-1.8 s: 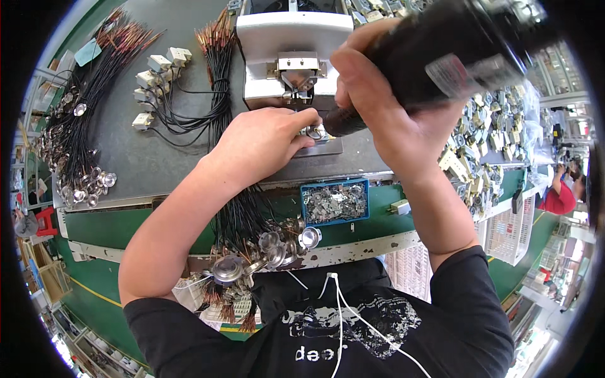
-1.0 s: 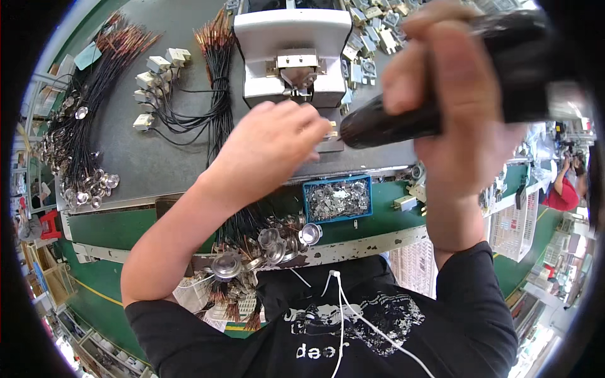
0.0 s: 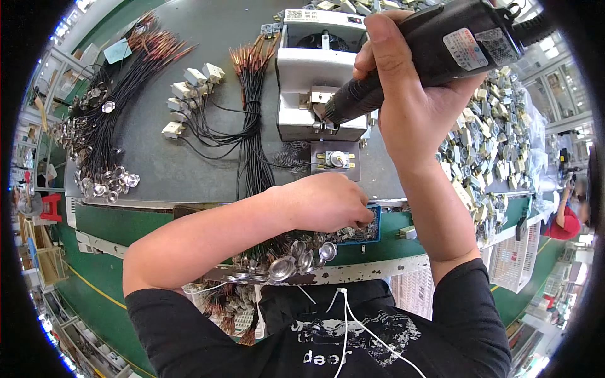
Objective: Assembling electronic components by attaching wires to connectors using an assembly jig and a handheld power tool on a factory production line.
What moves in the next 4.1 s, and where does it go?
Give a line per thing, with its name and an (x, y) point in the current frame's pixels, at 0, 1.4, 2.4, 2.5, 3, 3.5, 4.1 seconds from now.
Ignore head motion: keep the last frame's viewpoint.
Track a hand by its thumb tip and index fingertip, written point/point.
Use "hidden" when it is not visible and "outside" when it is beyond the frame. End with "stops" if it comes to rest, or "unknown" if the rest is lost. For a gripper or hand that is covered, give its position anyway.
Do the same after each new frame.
black electric screwdriver: (430, 52) (371, 40) (432, 92) (431, 88) (409, 78) (406, 83) (355, 72)
left hand: (348, 227)/(349, 221) (304, 178)/(312, 170) (321, 172)/(316, 166) (320, 173)/(316, 167) (320, 176)/(318, 167) (310, 174)/(312, 168) (314, 169)/(307, 161)
right hand: (381, 43)/(437, 21) (303, 37)/outside (335, 113)/(393, 3) (329, 107)/outside (310, 101)/outside (307, 107)/outside (302, 106)/outside

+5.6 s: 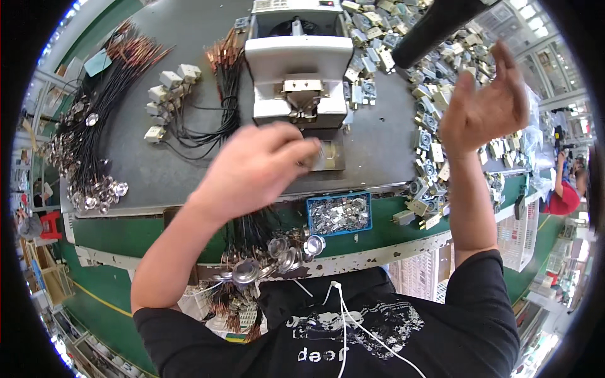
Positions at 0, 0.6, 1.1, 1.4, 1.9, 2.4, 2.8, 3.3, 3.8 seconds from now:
cream and metal thermostat body: (308, 157) (154, 127) stops
cream and metal thermostat body: hidden (427, 96) (334, 158) (317, 148) stops
left hand: (290, 159)/(304, 143) (271, 178)/(266, 166) (274, 172)/(274, 159) (261, 151)/(261, 139) (258, 155)/(261, 139) (268, 153)/(268, 133) (263, 150)/(264, 136) (237, 172)/(235, 159) (266, 162)/(270, 149)
right hand: (449, 58)/(494, 44) (419, 109)/(426, 81) (344, 172)/(335, 149) (329, 161)/(323, 146) (316, 162)/(307, 139) (287, 151)/(282, 139) (285, 145)/(282, 135) (294, 207)/(267, 206) (346, 187)/(358, 174)

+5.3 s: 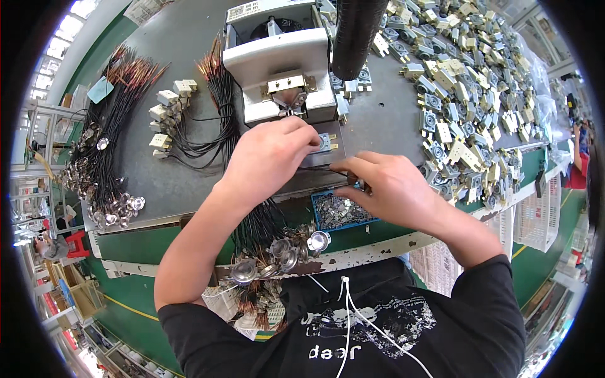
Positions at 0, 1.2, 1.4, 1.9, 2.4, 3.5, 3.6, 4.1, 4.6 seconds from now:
black electric screwdriver: (357, 30) (357, 30) (357, 30) (357, 30) (357, 30) (387, 10) (385, 8) (379, 2) (365, 4)
black wire with metal disc: (317, 168) (333, 153) (323, 159) (325, 174) (321, 140) (320, 143) stops
left hand: (310, 148)/(309, 142) (300, 170)/(305, 158) (282, 172)/(291, 160) (309, 183)/(298, 172) (308, 152)/(320, 124) (311, 153)/(318, 133) stops
right hand: (346, 192)/(336, 168) (347, 136)/(333, 115) (337, 148)/(322, 143) (332, 180)/(318, 154) (420, 93)/(415, 39) (264, 6)/outside (268, 7)/outside (257, 10)/outside (254, 19)/outside

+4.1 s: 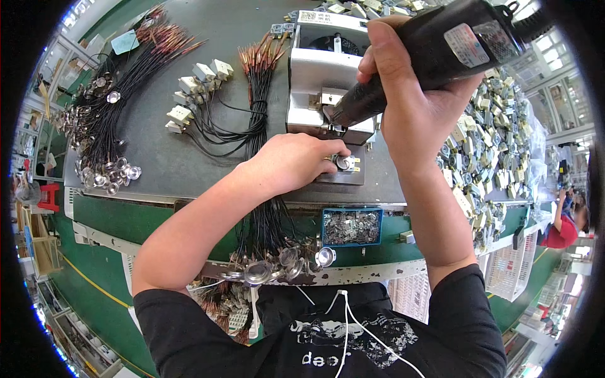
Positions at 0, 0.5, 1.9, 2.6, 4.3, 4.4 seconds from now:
black electric screwdriver: (435, 57) (422, 55) (440, 106) (462, 120) (436, 74) (446, 81)
left hand: (331, 171)/(341, 153) (328, 172)/(341, 156) (330, 171)/(338, 155) (332, 225)/(331, 224) (328, 172)/(324, 166) (328, 172)/(324, 166)
right hand: (369, 33)/(390, 21) (362, 38)/(376, 26) (378, 108)/(395, 80) (422, 104)/(432, 83) (374, 57)/(379, 46) (383, 62)/(386, 50)

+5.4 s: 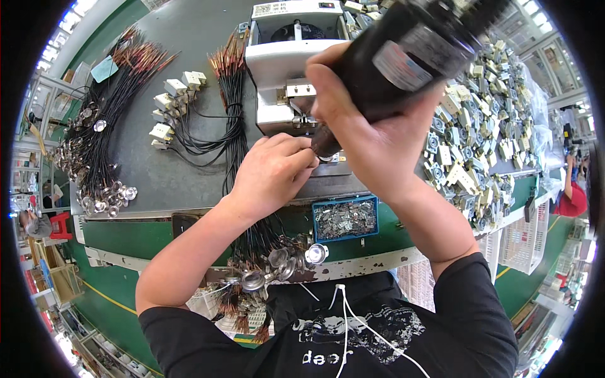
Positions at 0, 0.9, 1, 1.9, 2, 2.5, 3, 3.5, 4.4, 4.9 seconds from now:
black electric screwdriver: (392, 66) (332, 59) (330, 65) (451, 46) (443, 42) (442, 37) stops
cream and metal thermostat body: (330, 157) (323, 158) (317, 157) (331, 158) (327, 169) (162, 90) stops
cream and metal thermostat body: hidden hidden hidden hidden hidden (367, 99) (381, 111) (365, 153) (320, 154) (320, 155)
left hand: (307, 170)/(306, 163) (313, 168)/(303, 152) (314, 165)/(303, 150) (321, 172)/(331, 152) (315, 180)/(326, 160) (172, 79)/(163, 61) (243, 95)/(245, 88) (220, 121)/(221, 107) (205, 185)/(205, 181) (219, 196)/(208, 205)
right hand: (313, 75)/(332, 54) (252, 103)/outside (253, 112)/outside (399, 29)/(398, 20) (397, 25)/(405, 15) (432, 72)/(439, 51) (393, 119)/(381, 99) (377, 167)/(376, 131) (331, 165)/(326, 148) (320, 197)/(288, 186)

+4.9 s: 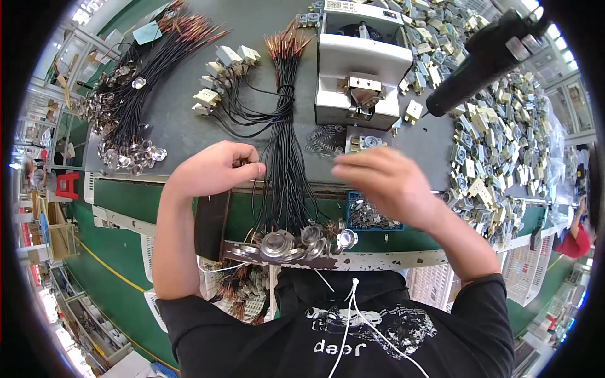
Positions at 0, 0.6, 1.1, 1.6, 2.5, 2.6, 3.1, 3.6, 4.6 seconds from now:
black wire with metal disc: hidden hidden (301, 170) (323, 143) (340, 131) (347, 141) (352, 180) (348, 164) (360, 185)
left hand: (260, 170)/(246, 177) (262, 140)/(249, 157) (259, 155)/(258, 162) (265, 218)/(269, 199) (249, 214)/(255, 204) (260, 186)/(260, 172) (361, 145)/(365, 134) (347, 135)/(342, 125) (361, 147)/(356, 138)
right hand: (359, 186)/(336, 168) (308, 223)/(287, 219) (284, 191)/(283, 195) (301, 190)/(306, 183) (350, 159)/(325, 144) (373, 167)/(349, 146) (378, 208)/(364, 189) (369, 162)/(368, 145) (380, 198)/(379, 173)

